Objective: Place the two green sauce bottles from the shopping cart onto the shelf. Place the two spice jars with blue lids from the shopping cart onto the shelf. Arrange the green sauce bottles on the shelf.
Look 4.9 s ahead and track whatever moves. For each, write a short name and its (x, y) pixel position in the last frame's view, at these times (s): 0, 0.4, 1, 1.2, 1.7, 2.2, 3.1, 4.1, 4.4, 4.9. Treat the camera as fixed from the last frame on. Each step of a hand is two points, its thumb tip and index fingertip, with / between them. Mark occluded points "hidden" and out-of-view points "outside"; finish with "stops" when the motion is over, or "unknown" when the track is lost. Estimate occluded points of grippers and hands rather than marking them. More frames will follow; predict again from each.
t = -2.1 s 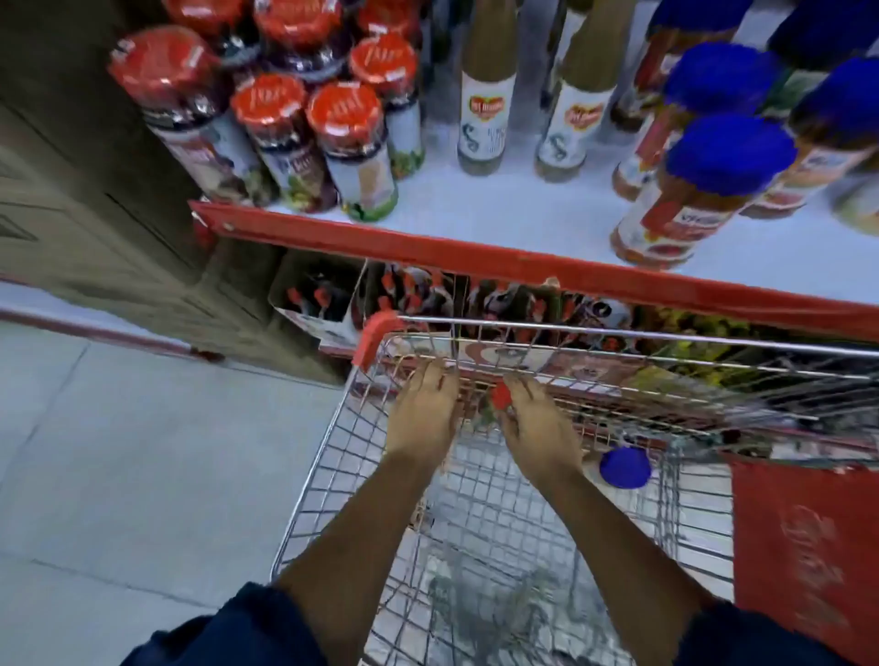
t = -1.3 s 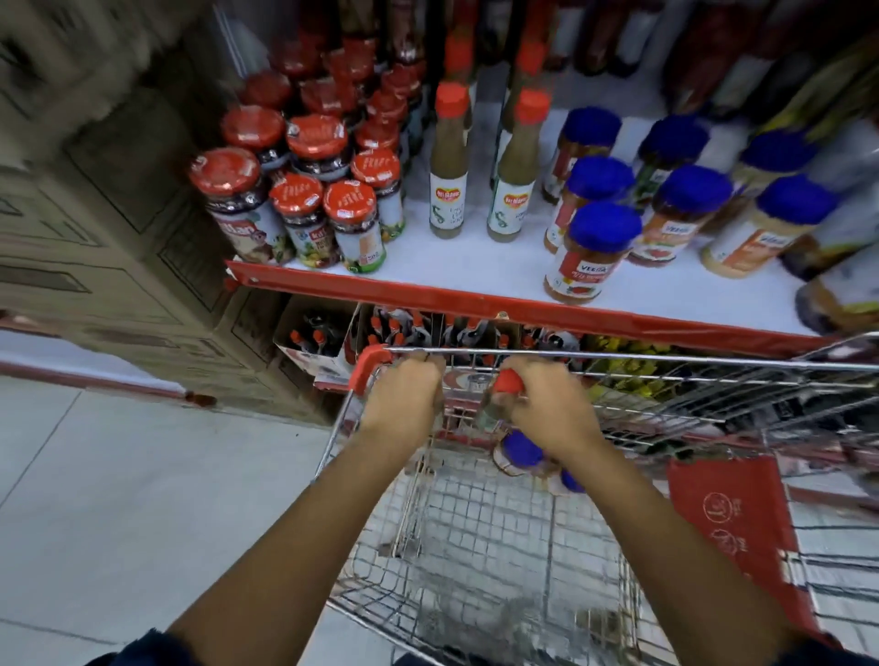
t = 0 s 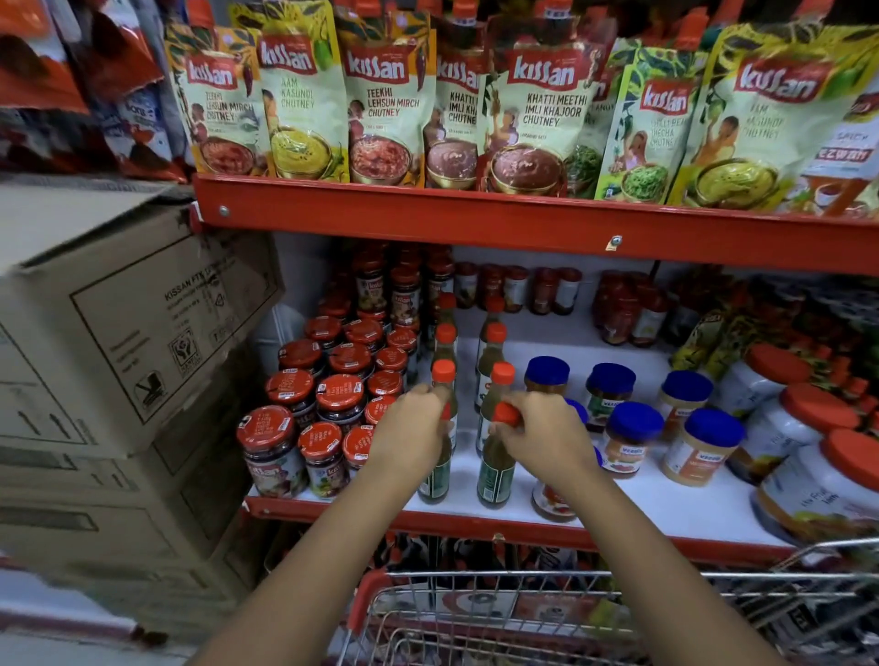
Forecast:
blue-lidded dark jar with green label: outside outside outside outside outside outside (705, 491) (678, 487) stops
blue-lidded jar with beige contents: outside outside outside outside outside outside (765, 491) (735, 494) stops
left hand: (444, 415)/(445, 395) (477, 456)/(466, 404) outside/(562, 657) outside/(564, 658) outside outside (716, 479)/(702, 451) (649, 458)/(633, 400) (474, 419)/(473, 377) (451, 419)/(449, 396)
right hand: (501, 419)/(505, 415) (511, 474)/(524, 416) outside/(621, 643) outside outside outside (777, 479)/(777, 466) (670, 477)/(673, 411) (531, 442)/(536, 385) (488, 418)/(515, 421)

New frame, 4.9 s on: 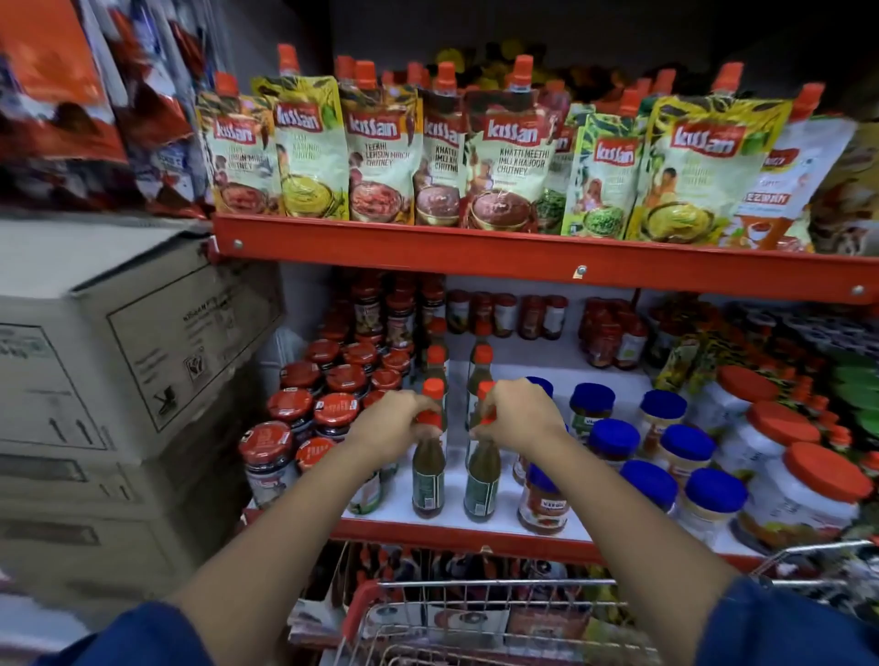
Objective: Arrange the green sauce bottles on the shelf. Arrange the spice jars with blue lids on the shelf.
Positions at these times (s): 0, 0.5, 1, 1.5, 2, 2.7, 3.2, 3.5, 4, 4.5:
blue-lidded dark jar with green label: (646, 492) (646, 492) (646, 492) (646, 492) (646, 492) (646, 492) (661, 503) (655, 502) stops
left hand: (439, 432)/(438, 411) (449, 439)/(448, 410) (449, 434)/(439, 411) (452, 438)/(432, 419) (454, 435)/(431, 422) (646, 525)/(627, 487) (637, 460)/(639, 462) (630, 490)/(653, 490) (627, 461)/(650, 467) (619, 459)/(642, 462)
right hand: (473, 431)/(498, 433) (470, 442)/(492, 426) (487, 442)/(474, 423) (490, 433)/(471, 420) (497, 439)/(479, 427) (656, 518)/(670, 475) (692, 486)/(679, 480) (677, 461)/(643, 465) (702, 491)/(665, 476) (694, 490)/(651, 478)

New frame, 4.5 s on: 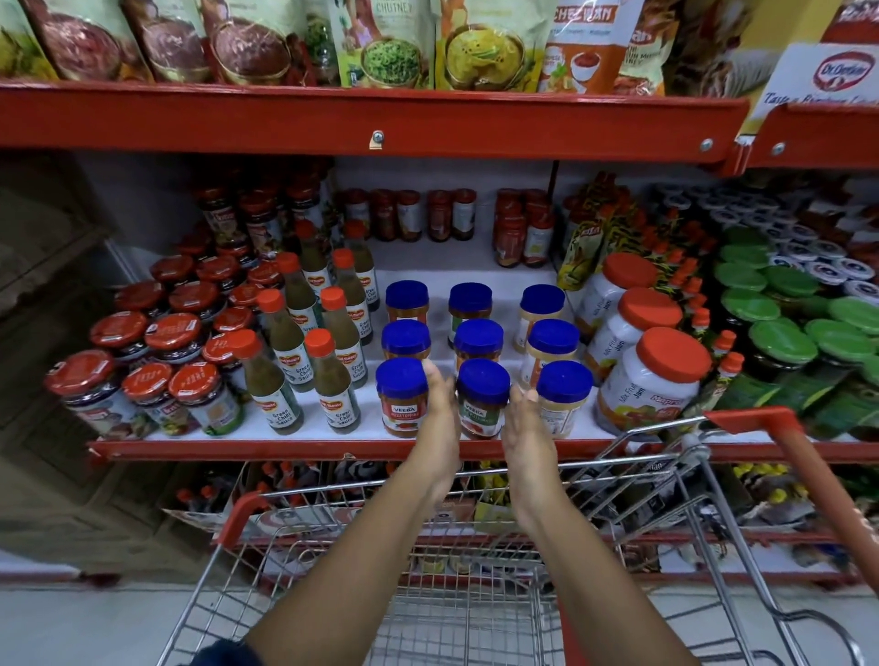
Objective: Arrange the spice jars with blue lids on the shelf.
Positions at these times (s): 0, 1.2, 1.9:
left hand: (438, 359)/(481, 360) (546, 380)/(568, 370) (548, 343)/(576, 352)
right hand: (519, 384)/(496, 375) (613, 361)/(575, 362) (643, 378)/(601, 376)

